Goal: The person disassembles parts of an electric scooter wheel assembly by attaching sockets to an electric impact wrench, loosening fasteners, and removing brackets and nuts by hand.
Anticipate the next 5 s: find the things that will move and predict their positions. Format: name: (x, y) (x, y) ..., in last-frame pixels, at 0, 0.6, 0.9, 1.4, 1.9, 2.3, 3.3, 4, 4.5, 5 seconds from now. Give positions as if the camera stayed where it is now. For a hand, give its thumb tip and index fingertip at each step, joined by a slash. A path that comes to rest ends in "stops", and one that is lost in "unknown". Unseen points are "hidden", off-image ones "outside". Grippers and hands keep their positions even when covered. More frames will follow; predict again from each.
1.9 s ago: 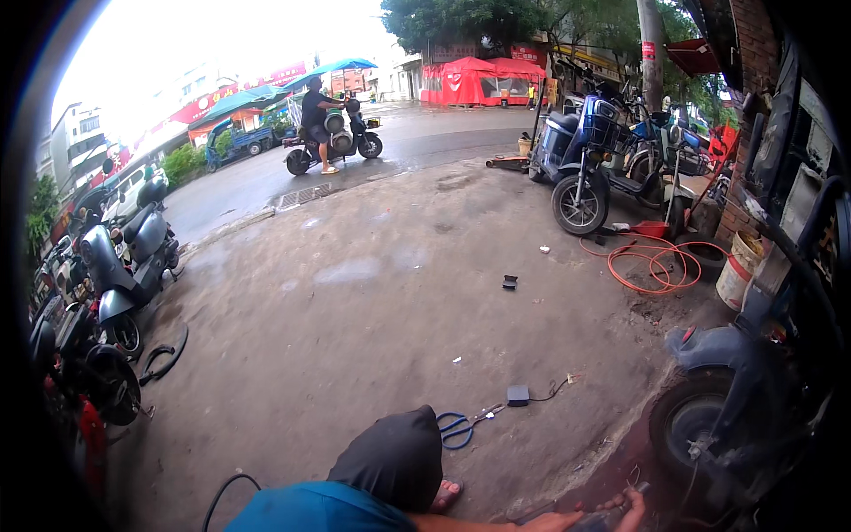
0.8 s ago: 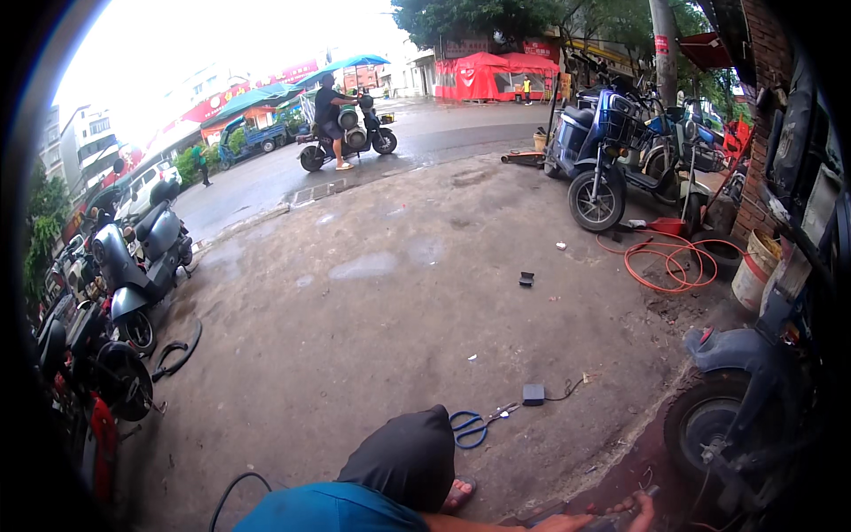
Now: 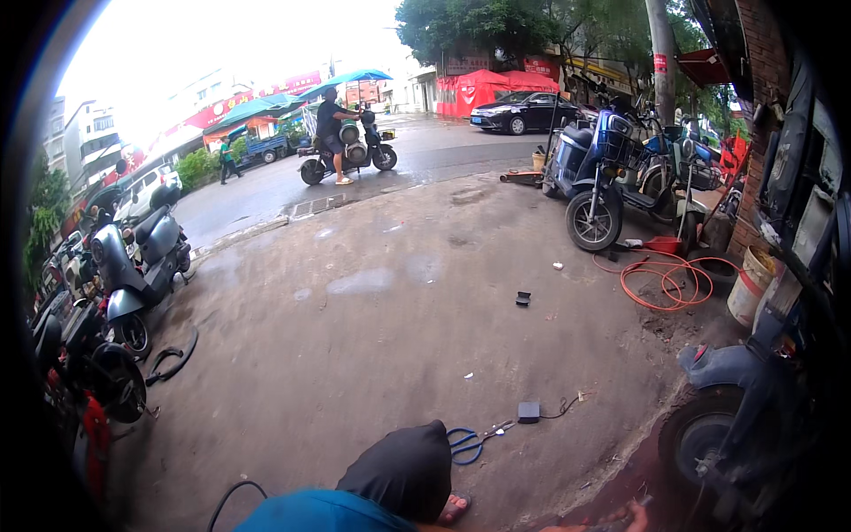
left hand: outside outside/(577, 531) (549, 369)/(532, 319) (175, 173)/(212, 164) (200, 155)/(226, 156) (522, 412)/(546, 381) (553, 512)/(563, 503) (553, 510)/(562, 501) (552, 512)/(562, 505) (558, 515)/(567, 505)
right hand: (636, 501)/(629, 506) (638, 493)/(628, 498) (643, 490)/(633, 496) (638, 497)/(627, 504) (640, 506)/(626, 514) (628, 507)/(615, 515) (629, 515)/(612, 526) stops

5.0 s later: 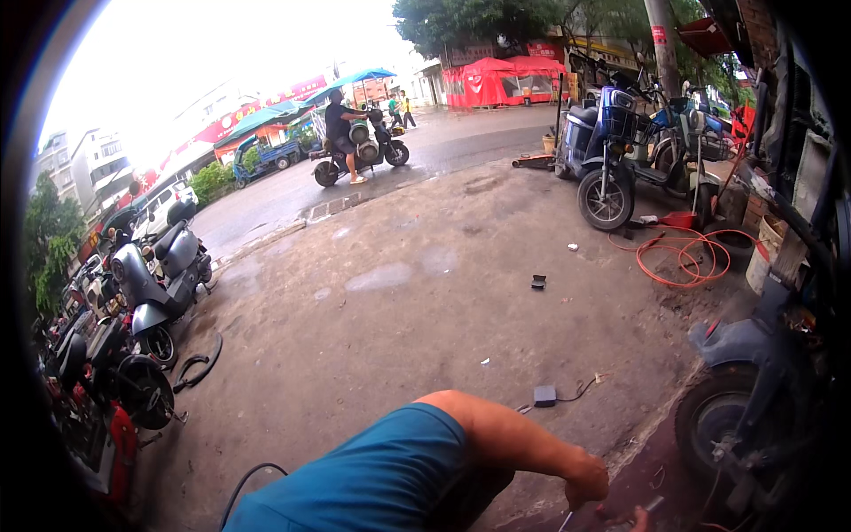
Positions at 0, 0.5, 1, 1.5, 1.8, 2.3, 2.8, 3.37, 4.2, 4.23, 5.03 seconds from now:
blue cordless impact wrench: hidden hidden (627, 514) (602, 530) (600, 527) (652, 509) (662, 510) (664, 509) (587, 531) (584, 528) (584, 519)
dull steel deep socket: (654, 504) (659, 498) (663, 492) (652, 486) (658, 486) (704, 466) (710, 460) (709, 460) outside outside (648, 521)
left hand: (570, 505)/(580, 494) outside outside outside outside/(607, 527) (640, 520)/(643, 500) (641, 505)/(660, 486) (641, 504)/(657, 488) (583, 526)/(614, 519) (583, 525)/(612, 517) (597, 507)/(598, 509)
right hand: (642, 504)/(626, 515) (643, 530)/outside (646, 496)/(641, 505) (634, 489)/(628, 496) (641, 487)/(635, 493) (695, 470)/(686, 472) (706, 471)/(696, 466) (720, 462)/(704, 459) outside outside outside

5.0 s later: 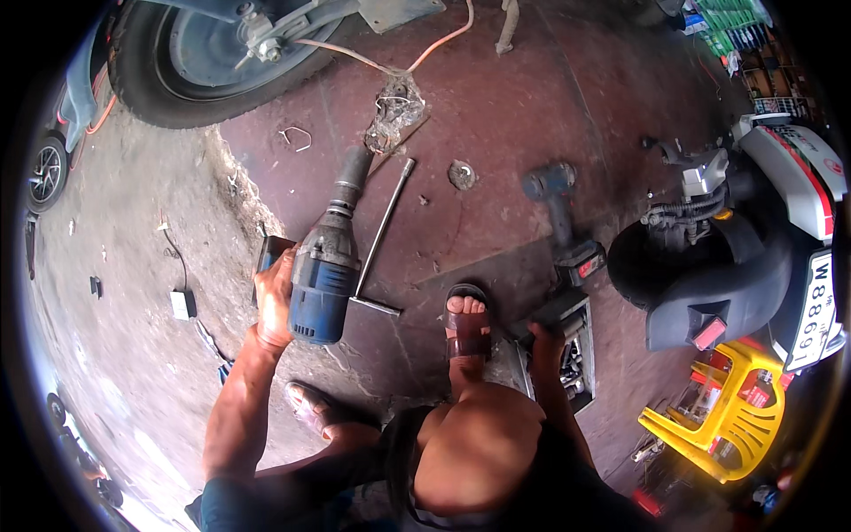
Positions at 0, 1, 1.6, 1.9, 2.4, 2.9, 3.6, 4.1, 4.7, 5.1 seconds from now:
blue cordless impact wrench: (323, 281) (383, 250) (374, 262) (350, 314) (239, 281) (294, 283) (328, 279) (337, 298) (339, 309) (340, 311)
dull steel deep socket: (355, 168) hidden hidden hidden (464, 277) (547, 267) hidden hidden hidden hidden
grey metal socket box: (564, 356) hidden hidden hidden (521, 192) stops
large dark impact socket: hidden hidden hidden hidden (506, 174) (506, 174) (506, 174) (509, 166) (512, 156) (526, 167)
left hand: (305, 265)/(311, 255) (364, 273)/(360, 227) (336, 293)/(329, 248) (345, 337)/(342, 300) (240, 315)/(232, 267) (292, 311)/(292, 266) (321, 304)/(321, 254) (330, 315)/(325, 272) (329, 329)/(328, 285) (326, 326)/(325, 282)
right hand: (533, 333)/(541, 322) (476, 103)/(440, 106) (396, 124)/(398, 152) (468, 113)/(458, 137) (452, 271)/(449, 264) (538, 274)/(547, 253) (532, 224)/(542, 201) (501, 188)/(500, 164) (501, 166)/(508, 147) (524, 163)/(534, 156)

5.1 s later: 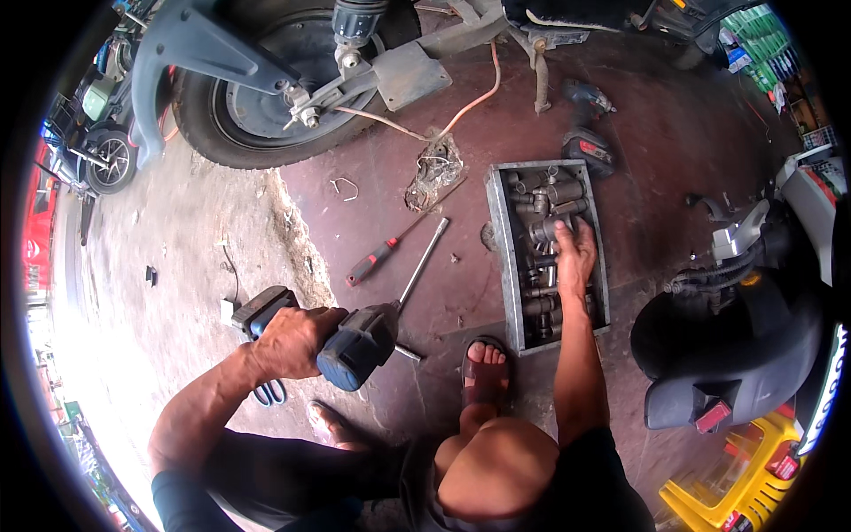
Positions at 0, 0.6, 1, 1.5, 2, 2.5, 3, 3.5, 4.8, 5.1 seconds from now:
blue cordless impact wrench: (358, 347) (369, 350) (365, 351) (368, 355) (367, 362) (368, 366) (374, 365) (371, 366) (371, 319) (359, 259)
large dark impact socket: (548, 231) (572, 245) (556, 279) (558, 297) (558, 297) hidden hidden hidden hidden hidden
shiny silver deep socket: (569, 207) (569, 207) (569, 207) (569, 207) (565, 207) (554, 229) (556, 241) (519, 258) (361, 237) (315, 167)
left hand: (343, 357)/(349, 320) (355, 358)/(361, 323) (351, 362)/(358, 320) (351, 365)/(361, 324) (352, 371)/(361, 331) (351, 372)/(358, 339) (354, 368)/(362, 338) (351, 372)/(360, 339) (347, 339)/(336, 303) (344, 285)/(326, 263)
right hand: (557, 224)/(570, 216) (595, 238)/(578, 232) (568, 263)/(539, 266) (562, 220)/(583, 205) (561, 225)/(575, 203) (556, 241)/(566, 224) (552, 252)/(563, 233) (538, 254)/(524, 233) (356, 212)/(360, 223) (325, 146)/(318, 170)

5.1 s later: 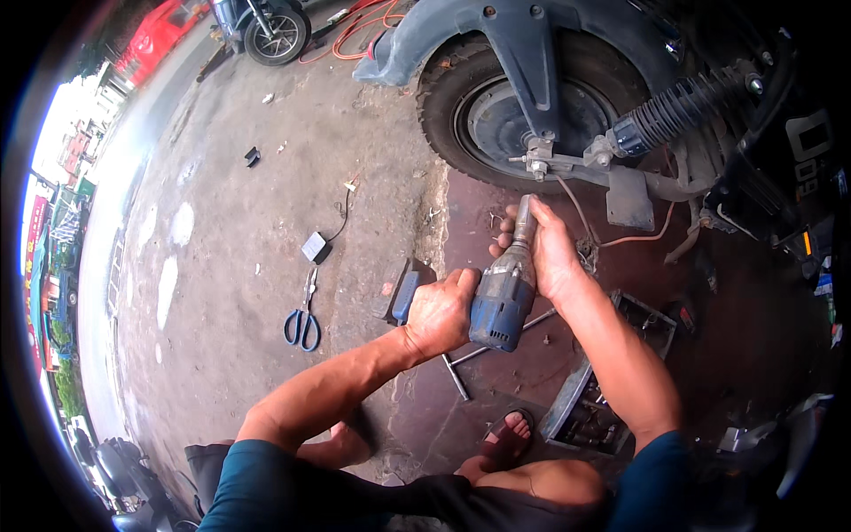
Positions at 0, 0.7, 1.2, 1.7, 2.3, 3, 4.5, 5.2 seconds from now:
blue cordless impact wrench: (503, 302) (531, 271) (532, 266) (536, 269) (536, 270) (537, 271) (534, 281) (485, 359)
shiny silver deep socket: (527, 214) (542, 183) (543, 183) (544, 184) (545, 184) (545, 186) (546, 193) (519, 301)
left hand: (471, 311)/(471, 286) (507, 285)/(500, 252) (502, 280)/(500, 255) (507, 279)/(502, 263) (512, 280)/(503, 264) (514, 281)/(505, 265) (515, 292)/(505, 273) (457, 356)/(469, 328)
right hand: (535, 198)/(516, 211) (554, 179)/(532, 186) (557, 176)/(528, 180) (560, 170)/(530, 177) (559, 169)/(531, 177) (560, 170)/(530, 176) (559, 168)/(531, 175) (526, 280)/(516, 288)

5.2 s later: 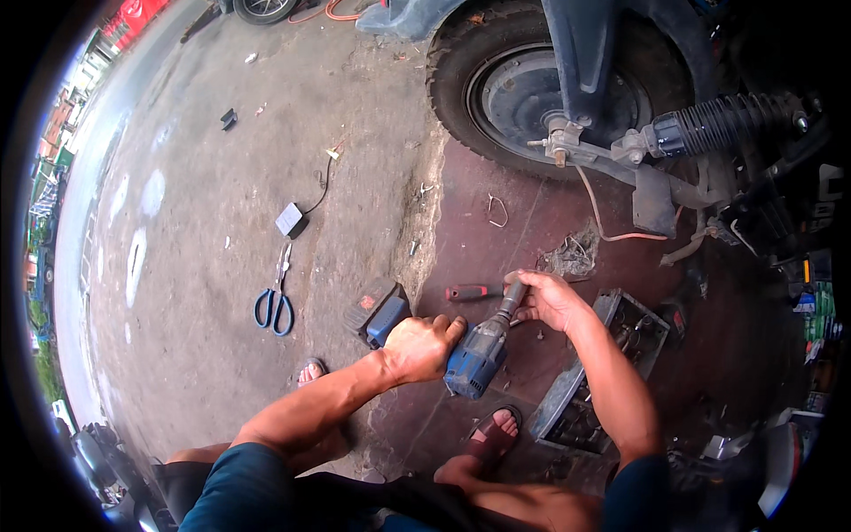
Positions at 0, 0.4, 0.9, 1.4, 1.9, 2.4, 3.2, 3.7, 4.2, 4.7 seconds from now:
blue cordless impact wrench: (477, 356) (458, 375) (467, 379) stops
shiny silver deep socket: (515, 293) (510, 321) (503, 333) stops
steel axle nut: hidden (521, 297) (503, 262) (513, 267) (513, 267) (513, 267) (513, 267) (513, 267) (513, 267) hidden
left hand: (445, 349)/(459, 320) (431, 360)/(447, 336) (441, 372)/(457, 352) (544, 197)/(536, 153) (558, 197)/(542, 150) (554, 196)/(547, 156) (554, 186)/(550, 156) (569, 198)/(547, 154) (557, 196)/(546, 154) (569, 192)/(545, 150)
right hand: (523, 270)/(510, 277) (518, 285)/(513, 286) (504, 258)/(508, 257) (568, 190)/(596, 166) (575, 195)/(593, 165) (576, 196)/(593, 168) (578, 190)/(591, 166) stops

